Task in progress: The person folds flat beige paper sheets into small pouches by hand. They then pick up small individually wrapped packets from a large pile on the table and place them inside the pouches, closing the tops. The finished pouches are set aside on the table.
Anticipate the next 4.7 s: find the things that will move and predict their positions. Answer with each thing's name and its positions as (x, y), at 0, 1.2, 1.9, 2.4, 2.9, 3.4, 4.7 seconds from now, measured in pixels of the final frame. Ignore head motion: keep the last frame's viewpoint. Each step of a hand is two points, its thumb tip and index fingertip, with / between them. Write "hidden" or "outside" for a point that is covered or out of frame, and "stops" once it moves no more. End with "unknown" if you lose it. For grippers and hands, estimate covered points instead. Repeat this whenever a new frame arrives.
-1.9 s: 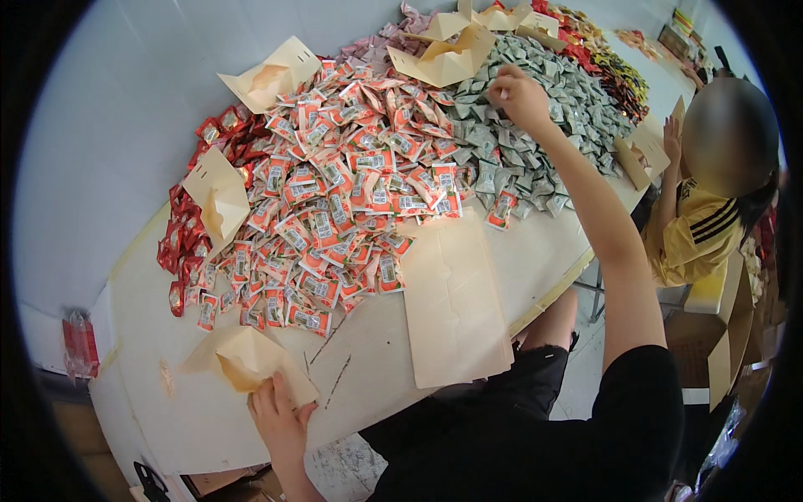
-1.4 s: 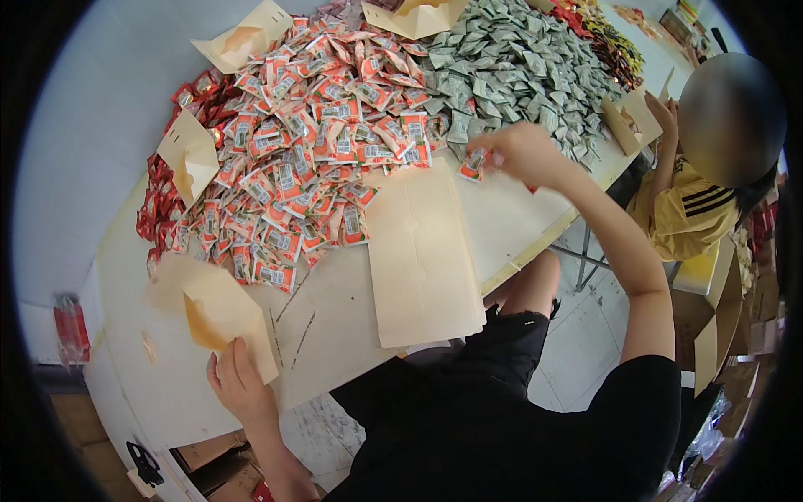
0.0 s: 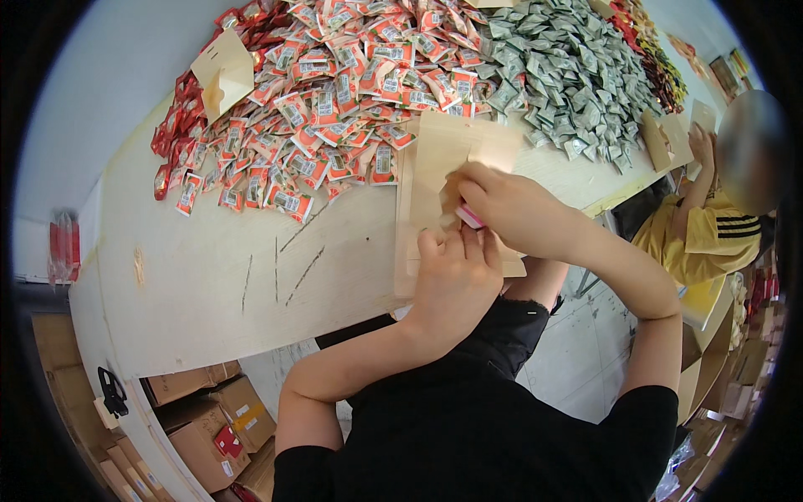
beige paper pouch: (467, 186) (454, 194) (464, 189) (536, 209) (686, 154) (654, 21) (629, 16)
handful of small wrapped packets: (469, 213) (458, 203) (451, 219) (520, 211) (665, 159) hidden (629, 29)
left hand: (474, 260)/(476, 240) (470, 260)/(473, 246) (470, 260)/(469, 245) (517, 278)/(530, 251) (416, 328)/(439, 252) (395, 307)/(445, 247) (395, 318)/(434, 258)
right hand: (477, 221)/(461, 191) (470, 202)/(462, 195) (463, 224)/(455, 212) (543, 226)/(579, 169) (681, 167)/(681, 161) (651, 26)/(651, 33) outside

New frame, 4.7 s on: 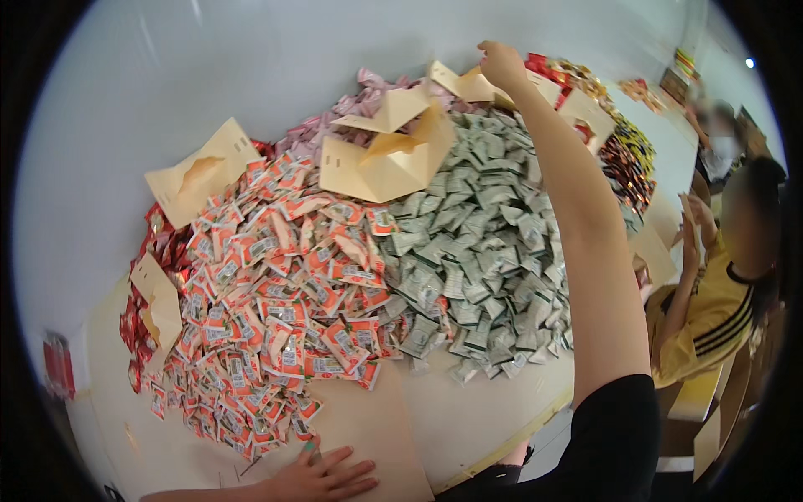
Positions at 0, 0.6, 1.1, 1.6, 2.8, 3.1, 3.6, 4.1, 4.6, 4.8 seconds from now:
beige paper pouch: (472, 83) (516, 3) outside (204, 446) (229, 474) (222, 464) (192, 451) (347, 487) (363, 465) (347, 465)
handful of small wrapped packets: hidden hidden hidden hidden (154, 213) (216, 228) (237, 301) (284, 398) (357, 493) outside
left hand: outside/(373, 481) outside/(374, 485) outside (212, 473)/(207, 466) (238, 492)/(235, 491) (234, 485)/(232, 484) (228, 489)/(216, 478) outside outside/(381, 491) outside/(376, 492)
right hand: (485, 60)/(479, 53) (520, 23)/(518, 19) outside (324, 134)/(322, 128) (147, 230)/(149, 218) (224, 254)/(228, 226) (329, 238)/(333, 220) (455, 263)/(470, 253) (387, 476)/(353, 459) (383, 498)/(334, 473)

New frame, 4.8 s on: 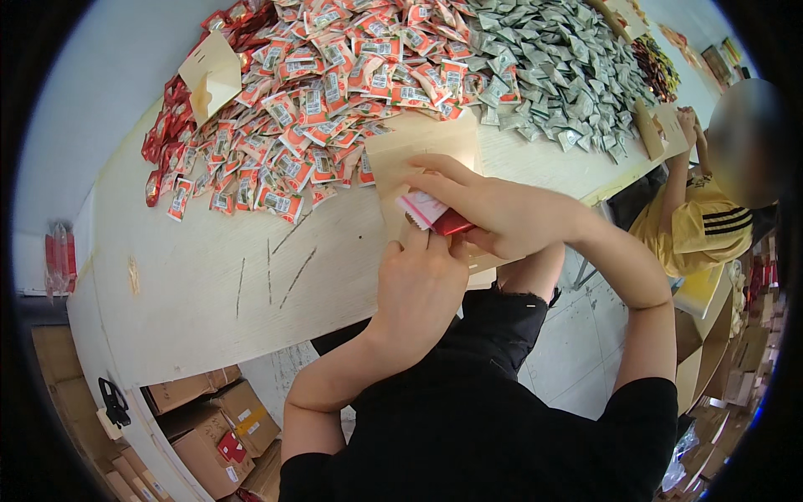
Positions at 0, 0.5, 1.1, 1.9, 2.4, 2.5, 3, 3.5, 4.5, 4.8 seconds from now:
beige paper pouch: (429, 188) (423, 183) (428, 187) (516, 197) (628, 145) stops
beige paper pouch: (210, 78) (210, 78) (210, 78) (210, 78) (210, 78) (210, 78) (210, 78) (210, 78) (192, 82) (166, 85)
flat beige paper sheets: (440, 201) (440, 201) (440, 201) (440, 201) (440, 201) (440, 201) (439, 194) (445, 231) outside (488, 8)
handful of small wrapped packets: (434, 213) (417, 210) (423, 197) (504, 204) (620, 149) (619, 152) (625, 162) stops
left hand: (444, 261)/(447, 245) (437, 264)/(440, 239) (437, 258)/(441, 237) (494, 261)/(518, 238) (416, 304)/(445, 235) (428, 299)/(440, 234) (438, 278)/(455, 253) (425, 238)/(449, 224) (208, 128)/(201, 99) (190, 144)/(176, 107)
right hand: (462, 239)/(418, 191) (440, 221)/(421, 201) (451, 217)/(444, 208) (538, 199)/(559, 161) (640, 154)/(639, 150) (645, 157)/(647, 155) (508, 260)/(489, 238) (509, 283)/(497, 256) (460, 59)/(444, 23) (492, 29)/(489, 5)

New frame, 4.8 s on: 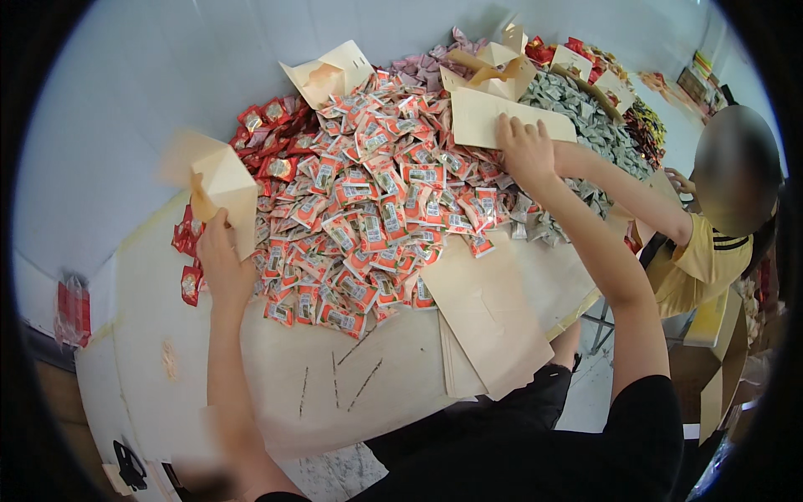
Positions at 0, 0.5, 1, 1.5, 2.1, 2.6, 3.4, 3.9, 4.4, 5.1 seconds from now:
beige paper pouch: (213, 186) (130, 314) (187, 315) (221, 330) (295, 348) (151, 300) (170, 322) stops
beige paper pouch: (326, 74) (326, 74) (326, 74) (326, 74) (326, 74) (326, 74) (292, 72) (214, 247) stops
beige paper pouch: (487, 58) (487, 58) (487, 58) (469, 27) (332, 262) (151, 287) (173, 274) stops
beige paper pouch: (511, 35) (511, 35) (511, 35) (511, 35) (511, 35) (522, 32) (515, 2) (317, 175) (269, 296) (266, 324)
flat beige paper sheets: (508, 120) (438, 143) (281, 393) (227, 363) stops
left hand: (238, 249)/(224, 210) (181, 342)/(150, 332) (223, 356)/(195, 340) (259, 353)/(230, 340) (346, 368)/(316, 293) (201, 333)/(187, 321) (260, 99)/(243, 108) (316, 230)/(290, 150) (279, 345)/(288, 280) (289, 375)/(282, 314)
right hand: (512, 141)/(509, 117) (528, 146)/(491, 115) (302, 350)/(270, 351) (497, 33)/(496, 32) (416, 317)/(407, 314) (516, 35)/(522, 21) (520, 30)/(524, 16) (389, 203)/(342, 202) (311, 104)/(318, 101) (344, 129)/(336, 121)

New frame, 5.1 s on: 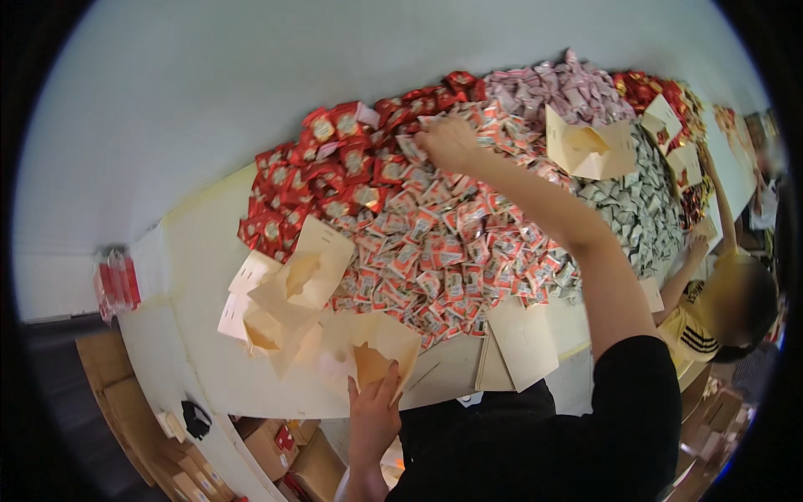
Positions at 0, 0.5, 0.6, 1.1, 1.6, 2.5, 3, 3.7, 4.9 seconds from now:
beige paper pouch: (370, 355) (385, 337) (393, 330) (441, 308) (592, 247) (635, 253) (659, 249) (681, 282) (699, 293)
beige paper pouch: (590, 147) (590, 147) (590, 147) (590, 147) (590, 147) (590, 147) (590, 147) (590, 147) (485, 252)
handful of small wrapped packets: (424, 136) (555, 94) (573, 90) (619, 137) (675, 222) (621, 255) (647, 248) (680, 286) (698, 292)
left hand: (395, 397)/(392, 363) (414, 386)/(407, 350) (419, 382)/(413, 345) (444, 363)/(458, 328) (556, 295)/(570, 272) (578, 288)/(599, 272) (607, 282)/(622, 262) (591, 287)/(608, 266) (527, 308)/(531, 277)
right hand: (432, 153)/(424, 141) (534, 88)/(533, 78) (529, 91)/(527, 82) (636, 128)/(645, 143) (643, 193)/(631, 182) (619, 248)/(632, 224) (622, 252)/(631, 229) (679, 283)/(675, 277) (548, 133)/(544, 119)

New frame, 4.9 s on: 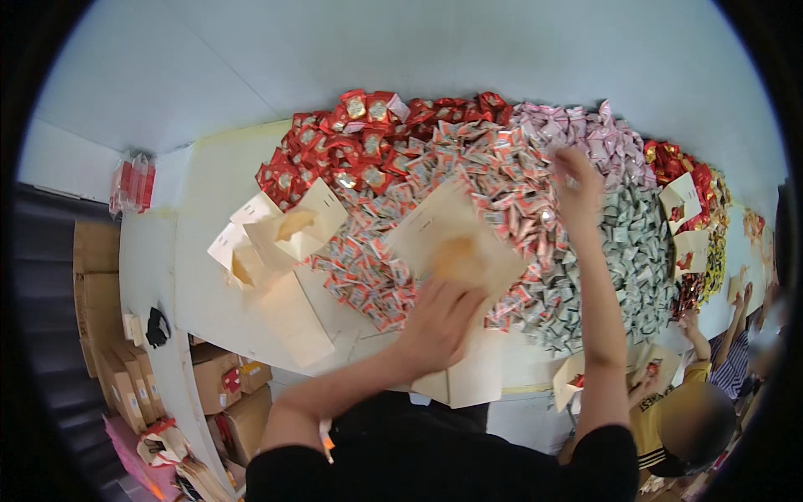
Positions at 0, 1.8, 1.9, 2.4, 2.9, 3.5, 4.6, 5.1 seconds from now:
beige paper pouch: (457, 255) (387, 265) (394, 265) (483, 297) (504, 313) (561, 273) (609, 333) (648, 354)
handful of small wrapped packets: hidden (671, 202) (671, 209) (648, 199) (654, 196) (573, 274) (605, 346) (643, 355)
left hand: (476, 320)/(489, 292) (405, 327)/(403, 302) (413, 327)/(416, 305) (468, 356)/(490, 337) (494, 373)/(510, 351) (543, 323)/(557, 313) (582, 360)/(607, 350) (522, 351)/(557, 331)
right hand: (557, 171)/(557, 157) (650, 188)/(650, 195) (657, 198)/(657, 206) (632, 204)/(639, 210) (637, 198)/(640, 194) (557, 282)/(567, 257) (608, 336)/(627, 328) (655, 354)/(653, 356)

